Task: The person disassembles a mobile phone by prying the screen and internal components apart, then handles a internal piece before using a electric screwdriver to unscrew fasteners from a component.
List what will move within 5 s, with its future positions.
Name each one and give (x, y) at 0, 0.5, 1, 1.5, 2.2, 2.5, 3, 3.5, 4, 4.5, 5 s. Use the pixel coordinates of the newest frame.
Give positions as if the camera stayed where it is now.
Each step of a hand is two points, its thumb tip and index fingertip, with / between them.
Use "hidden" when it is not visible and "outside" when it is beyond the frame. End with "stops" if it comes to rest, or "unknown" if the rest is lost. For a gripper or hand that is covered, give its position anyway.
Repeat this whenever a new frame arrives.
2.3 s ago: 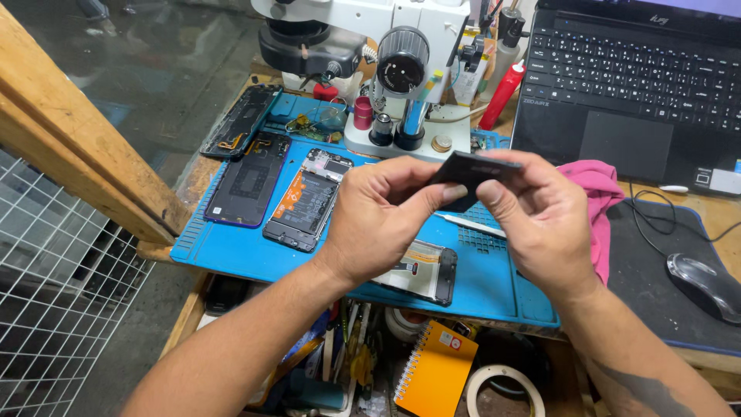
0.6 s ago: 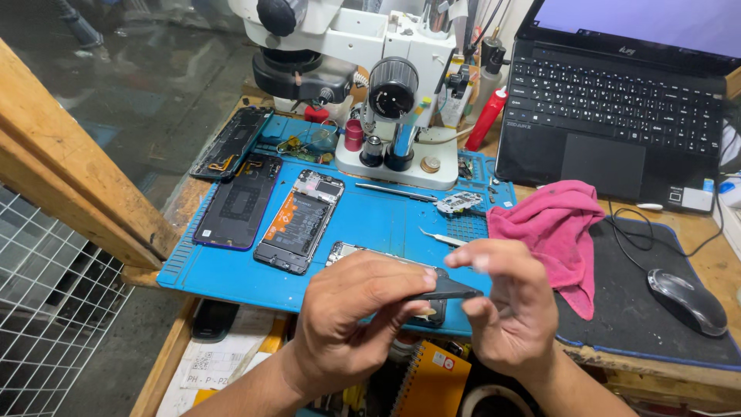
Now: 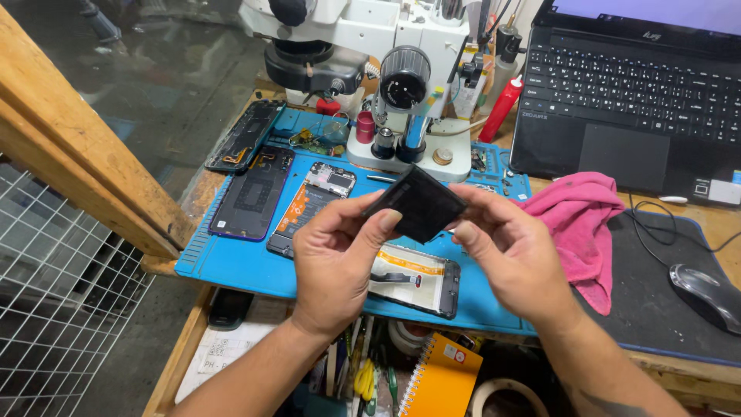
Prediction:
black phone battery: (415, 205) (431, 187) (396, 172) (402, 173) (379, 176) stops
phone frame with circuit board: (408, 279) (408, 279) (408, 279) (408, 279) (386, 268) (409, 238) (420, 208) (405, 210) (424, 208) (424, 215) (423, 216)
silver metal shield plate: (469, 192) (469, 192) (469, 192) (470, 179) (440, 181) stops
left hand: (391, 220)/(390, 199) (411, 220)/(412, 159) (383, 214)/(387, 157) (384, 207)/(385, 163) (353, 296)/(374, 192) (369, 257)/(424, 168) (416, 235)/(423, 208) (405, 234)/(415, 210) (416, 255)/(416, 184) (414, 255)/(423, 189) (414, 253)/(422, 189)
right hand: (459, 230)/(450, 196) (455, 179)/(439, 172) (485, 195)/(487, 174) (477, 188)/(481, 176) (465, 194)/(464, 166) (443, 245)/(423, 218) (444, 229)/(430, 213) (414, 194)/(421, 178) (428, 195)/(437, 192) (432, 199)/(440, 193) (430, 202)/(441, 195)

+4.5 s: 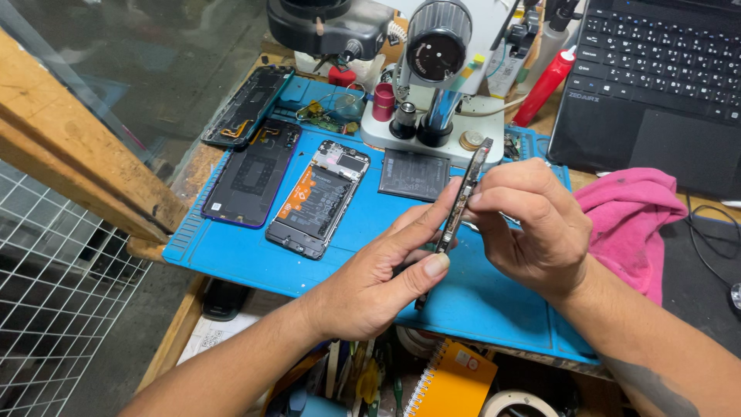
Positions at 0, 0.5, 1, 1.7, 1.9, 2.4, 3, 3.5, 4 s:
phone frame with circuit board: (456, 217) (455, 218) (460, 219) (446, 219) (439, 207) (404, 185) (451, 222) (466, 217) (464, 218)
left hand: (444, 268)/(457, 187) (444, 266)/(457, 186) (447, 269)/(463, 190) (429, 246)/(450, 187) (418, 234)/(440, 178) (384, 208)/(410, 160) (437, 258)/(445, 183) (440, 291)/(456, 227) (440, 291)/(457, 233)
right hand: (468, 199)/(481, 195) (465, 202)/(481, 197) (472, 195)/(485, 199) (451, 200)/(471, 186) (455, 205)/(471, 200) (452, 290)/(451, 271) (448, 238)/(451, 196) (453, 241)/(472, 193) (449, 246)/(472, 189)

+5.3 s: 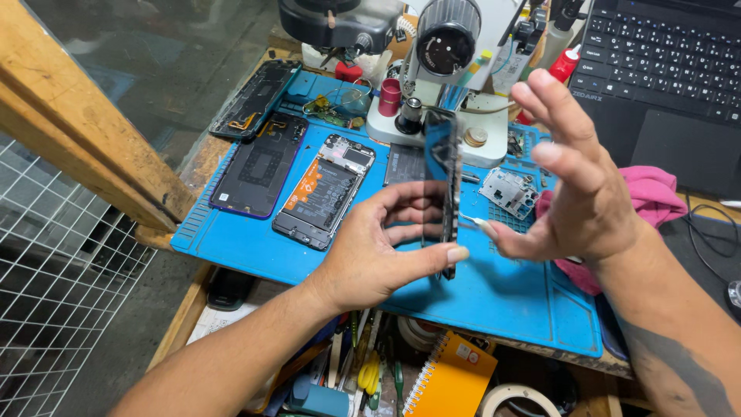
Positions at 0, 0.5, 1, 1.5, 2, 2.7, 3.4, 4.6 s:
phone frame with circuit board: (445, 193) (408, 169) (403, 164) (442, 157) (453, 156) (400, 133) (403, 121) (427, 186)
phone screen with red backing: (435, 180) (400, 170) (396, 168) (420, 156) (421, 154) (386, 160) (392, 168) (460, 216)
left hand: (452, 259)/(443, 192) (432, 216)/(419, 178) (432, 214)/(421, 180) (435, 226)/(430, 182) (434, 230)/(419, 163) (445, 232)/(400, 163) (453, 238)/(394, 172) (398, 233)/(409, 141)
right hand: (476, 231)/(529, 150) (450, 242)/(457, 227) (442, 236)/(438, 240) (442, 242)/(461, 235) (458, 234)/(473, 215) (454, 201)/(466, 194) (448, 214)/(447, 200) (450, 247)/(453, 216)

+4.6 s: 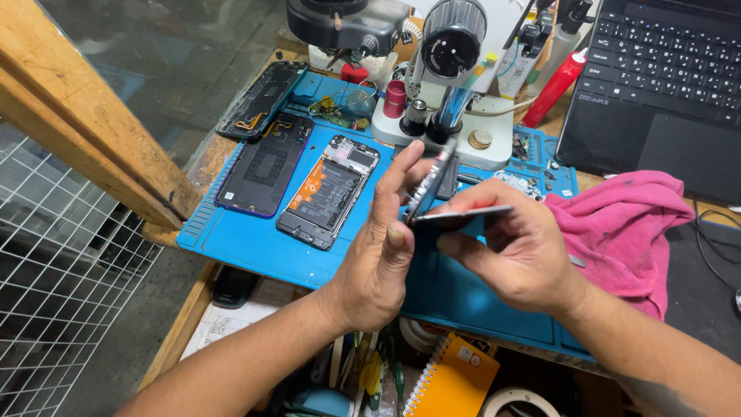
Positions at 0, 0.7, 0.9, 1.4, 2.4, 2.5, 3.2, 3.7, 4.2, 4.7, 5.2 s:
phone frame with circuit board: (428, 185) (436, 197) (413, 206) (351, 185) (418, 213) (427, 215) (416, 213) (416, 213) (417, 217) (414, 218) (428, 233)
phone screen with red backing: (461, 217) (472, 233) (469, 265) (468, 295) (570, 240) (581, 249) (569, 265) (564, 263) (577, 248) (712, 230) (715, 242)
left hand: (398, 231)/(411, 142) (410, 242)/(443, 204) (385, 214)/(419, 176) (278, 157)/(313, 107) (392, 211)/(387, 151) (403, 218)/(396, 158) (346, 166)/(371, 116) (360, 178)/(370, 117) (363, 184)/(371, 119) (392, 236)/(374, 124) (411, 266)/(418, 145)
right hand: (450, 246)/(454, 216) (452, 264)/(442, 237) (450, 289)/(443, 272) (504, 346)/(487, 343) (569, 308)/(531, 288) (572, 310)/(532, 296) (552, 331)/(512, 308) (551, 328)/(517, 312) (551, 300)/(530, 273) (721, 237)/(707, 224) (693, 263)/(698, 219)

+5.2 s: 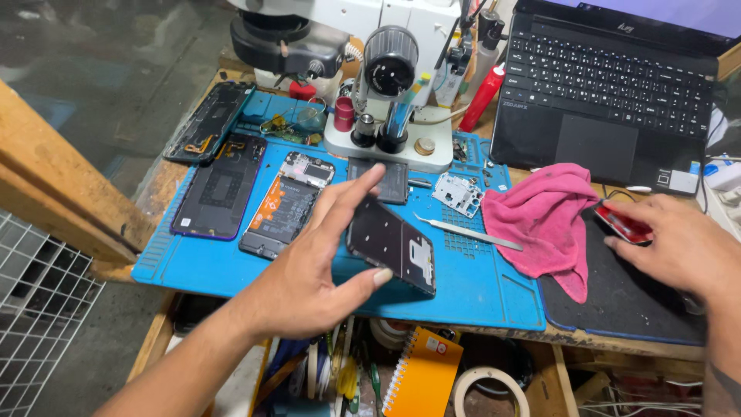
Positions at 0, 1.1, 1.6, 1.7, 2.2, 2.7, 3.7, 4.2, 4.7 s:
phone frame with circuit board: (391, 244) (399, 266) stops
black electric screwdriver: hidden hidden (519, 311) (495, 343) (406, 347) (382, 326) (318, 280) (280, 218) (286, 223)
left hand: (380, 278)/(375, 168) (410, 312)/(392, 223) (424, 333)/(426, 295) (446, 362)/(454, 306) (392, 354)/(396, 330) (393, 354)/(384, 315) (320, 303)/(316, 296) (292, 233)/(301, 227) (299, 235)/(307, 223)

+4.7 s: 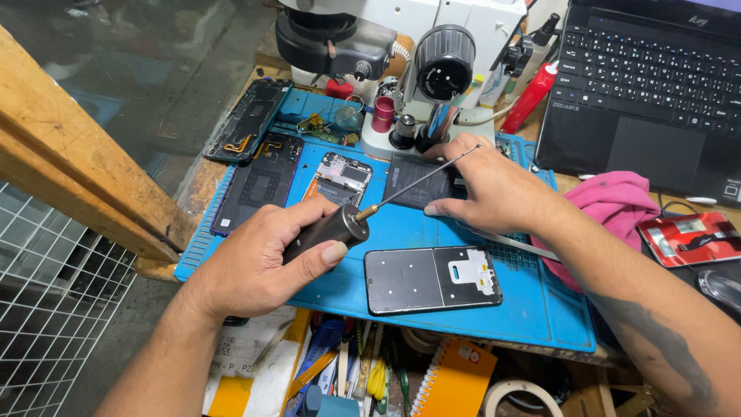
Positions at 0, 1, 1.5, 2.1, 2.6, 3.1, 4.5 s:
black phone battery: (417, 182) (442, 161) stops
black electric screwdriver: (328, 234) (334, 239) (349, 249) (383, 257) (428, 395) outside (435, 410)
slim metal blade tool: (468, 183) (468, 183) (405, 190) (452, 160) (521, 235) (528, 334) (559, 308)
left hand: (342, 250)/(348, 234) (349, 257)/(347, 247) (363, 270)/(362, 254) (395, 274)/(382, 273) (423, 380)/(448, 386) outside outside/(439, 374)
right hand: (430, 210)/(429, 159) (452, 166)/(464, 136) (429, 198)/(415, 181) (461, 173)/(448, 159) (544, 256)/(547, 241) (549, 363)/(508, 328) (573, 352)/(540, 309)

